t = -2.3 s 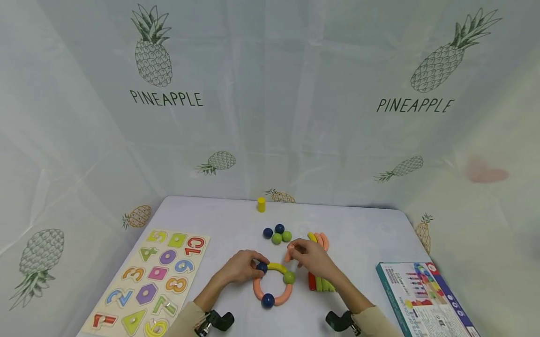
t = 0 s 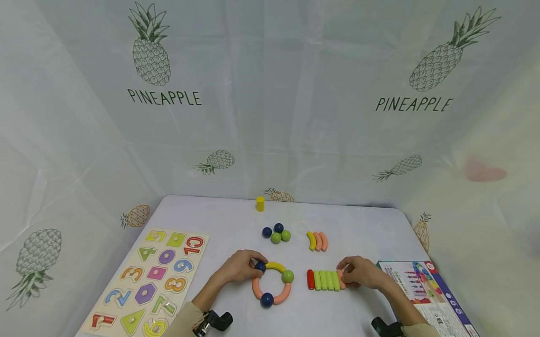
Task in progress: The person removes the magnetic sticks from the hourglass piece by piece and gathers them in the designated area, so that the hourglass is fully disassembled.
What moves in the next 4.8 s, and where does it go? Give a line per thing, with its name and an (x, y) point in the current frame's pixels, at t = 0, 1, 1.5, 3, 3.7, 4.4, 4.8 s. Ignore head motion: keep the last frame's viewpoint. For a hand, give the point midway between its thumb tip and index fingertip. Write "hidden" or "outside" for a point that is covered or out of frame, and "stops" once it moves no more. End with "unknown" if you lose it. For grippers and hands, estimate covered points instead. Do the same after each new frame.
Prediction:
curved pink magnetic stick: (284, 295) (279, 297) (278, 296) (283, 292) (289, 291) (296, 288) (317, 256)
left hand: (266, 274) (267, 298) (268, 305) (268, 303) stops
right hand: (344, 279) (282, 294) (272, 307) (289, 283) (291, 283) (294, 278) (318, 249)

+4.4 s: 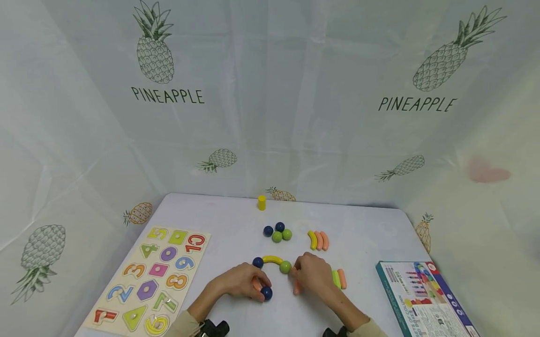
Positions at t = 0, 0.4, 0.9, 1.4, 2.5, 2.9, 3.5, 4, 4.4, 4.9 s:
curved pink magnetic stick: (297, 286) (319, 255) (335, 240) stops
right hand: (295, 277) (319, 248) (336, 235) (333, 235) (334, 233) (314, 234) (280, 278) (270, 297) stops

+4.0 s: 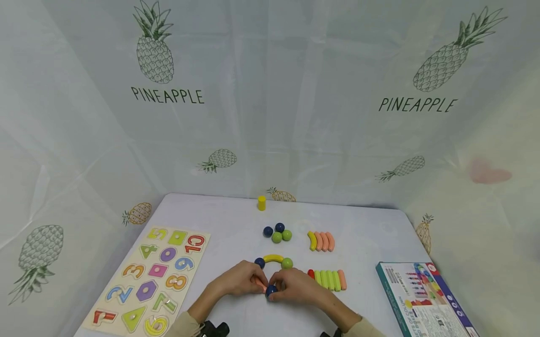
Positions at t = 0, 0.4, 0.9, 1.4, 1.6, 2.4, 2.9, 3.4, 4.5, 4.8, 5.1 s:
curved pink magnetic stick: (261, 285) (261, 285) (261, 286) (261, 289) (261, 289) (261, 289) (266, 297) (265, 298) (285, 269) (320, 237) (340, 235)
dark blue magnetic ball: (272, 292) (273, 293) (273, 293) (278, 274) (286, 253) (286, 244) stops
dark blue magnetic ball: (259, 263) (259, 264) (259, 265) (259, 267) (259, 268) (258, 267) (261, 280) stops
curved yellow magnetic stick: (273, 257) (273, 258) (272, 258) (272, 260) (272, 261) (273, 261) (269, 266) stops
left hand: (266, 293) (267, 295) (267, 296) (268, 298) (270, 297) (269, 270) stops
right hand: (270, 298) (270, 299) (271, 300) (277, 279) (284, 258) (286, 248) (284, 249) (269, 308) (284, 274) (322, 231) (339, 230)

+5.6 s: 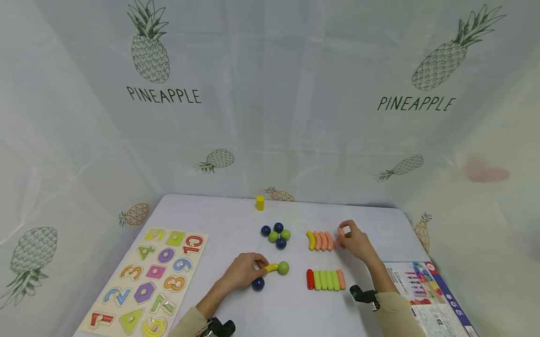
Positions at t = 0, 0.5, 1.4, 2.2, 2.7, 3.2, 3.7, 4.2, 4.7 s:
dark blue magnetic ball: (258, 284) (258, 284) (257, 285) (260, 292) (265, 293) (267, 294) (274, 270) (278, 258) (274, 252)
curved yellow magnetic stick: (268, 269) (268, 269) (268, 269) (268, 274) (266, 277) (265, 279) (258, 279) (255, 283) (254, 283)
green magnetic ball: (283, 268) (283, 268) (282, 268) (282, 270) (280, 264) (279, 266) (275, 272) (271, 279) (271, 278)
left hand: (268, 274) (268, 275) (268, 276) (269, 278) (271, 276) (270, 278) (264, 279) (261, 286) (261, 285)
right hand: (342, 234) (340, 240) (339, 238) (288, 268) (273, 291) (267, 301) (274, 277) (278, 263) (278, 255)

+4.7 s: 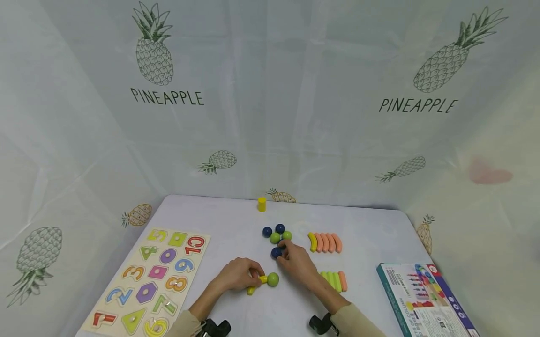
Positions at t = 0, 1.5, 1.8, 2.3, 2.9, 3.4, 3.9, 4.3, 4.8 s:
dark blue magnetic ball: (276, 253) (259, 238) stops
curved yellow magnetic stick: (256, 284) (271, 295) (269, 298) (272, 297) (277, 286) (278, 287) (282, 286) (307, 253) (345, 237)
green magnetic ball: (273, 279) (277, 274) (278, 277) (274, 277) (269, 275) (267, 277) (262, 269) stops
left hand: (263, 286) (280, 279) (278, 278) (276, 278) (274, 280) (273, 283) (269, 276) stops
right hand: (280, 256) (277, 281) (274, 284) (276, 291) (277, 296) (277, 295) (281, 292) (305, 256) (348, 232)

